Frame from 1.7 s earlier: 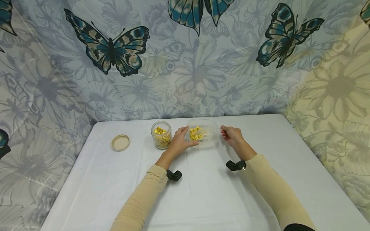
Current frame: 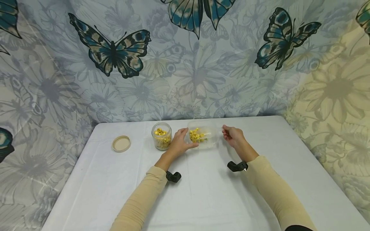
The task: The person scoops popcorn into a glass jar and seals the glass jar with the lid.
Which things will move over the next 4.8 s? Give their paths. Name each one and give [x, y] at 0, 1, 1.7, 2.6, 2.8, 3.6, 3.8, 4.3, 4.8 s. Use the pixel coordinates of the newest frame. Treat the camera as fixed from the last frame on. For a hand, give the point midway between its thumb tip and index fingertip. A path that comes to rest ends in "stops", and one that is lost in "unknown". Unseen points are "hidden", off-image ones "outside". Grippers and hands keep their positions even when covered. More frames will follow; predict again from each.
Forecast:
clear plastic scoop: [206, 134] [206, 132] [205, 127] [199, 119] [195, 117] [184, 118] [183, 118] [181, 119] [179, 116]
scoopful of yellow popcorn: hidden hidden [196, 130] [190, 122] [186, 120] [175, 123] stops
left hand: [198, 136] [198, 136] [199, 129] [191, 121] [187, 121] [171, 125] [169, 126] [166, 131] [165, 132]
right hand: [228, 126] [229, 123] [228, 118] [221, 109] [218, 107] [205, 107] [204, 108] [201, 108] [197, 103]

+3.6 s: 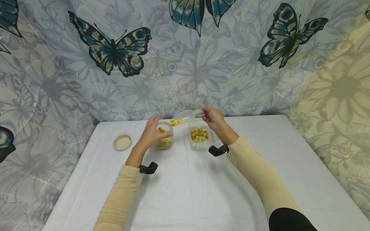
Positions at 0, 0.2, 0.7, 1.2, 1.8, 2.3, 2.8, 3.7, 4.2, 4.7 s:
clear plastic scoop: [186, 117] [184, 117] [182, 118] [180, 115] [178, 114] [179, 116] [180, 117] [185, 121] [195, 123] [205, 128]
left hand: [172, 124] [170, 126] [167, 130] stops
right hand: [206, 106] [205, 108] [203, 107] [199, 102] [194, 98] [197, 102] [199, 104] [207, 110] [217, 113] [227, 118]

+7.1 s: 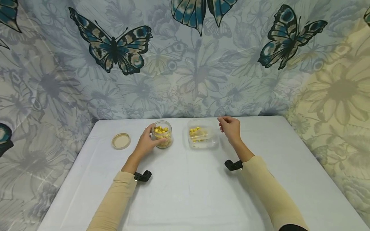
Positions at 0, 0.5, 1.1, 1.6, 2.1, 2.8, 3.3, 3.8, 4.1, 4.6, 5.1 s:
left hand: [165, 131] [164, 130] [163, 131] [163, 131] [163, 131] [162, 132] [162, 132] [159, 134] [152, 132] [139, 133] [132, 133]
right hand: [223, 118] [212, 119] [196, 122] [183, 125] [174, 129] [168, 128] stops

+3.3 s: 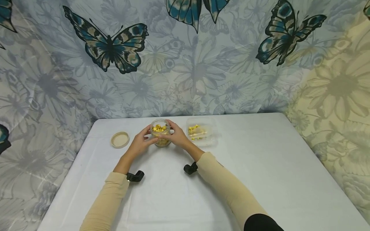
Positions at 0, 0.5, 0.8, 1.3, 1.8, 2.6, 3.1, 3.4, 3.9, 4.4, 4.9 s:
round beige jar lid: [120, 140] [120, 140] [120, 140] [120, 140] [120, 140] [119, 139] [125, 136] [129, 133] [135, 131] [139, 128] [150, 120]
left hand: [160, 131] [158, 132] [150, 131] [138, 132] [130, 132] [123, 140] [129, 136] [133, 134] [139, 131] [143, 127] [157, 120]

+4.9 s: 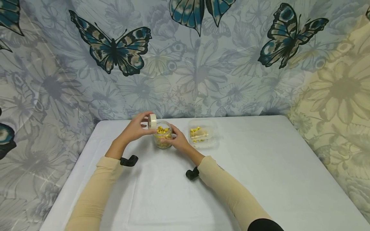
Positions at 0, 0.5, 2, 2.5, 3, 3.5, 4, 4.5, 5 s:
round beige jar lid: [152, 122] [162, 126] [163, 124] [163, 126] [163, 125] [163, 126] [163, 125] [162, 127] [161, 127]
left hand: [159, 122] [169, 125] [171, 125] [174, 127] [174, 126] [173, 127] [172, 126] [169, 126] [166, 126]

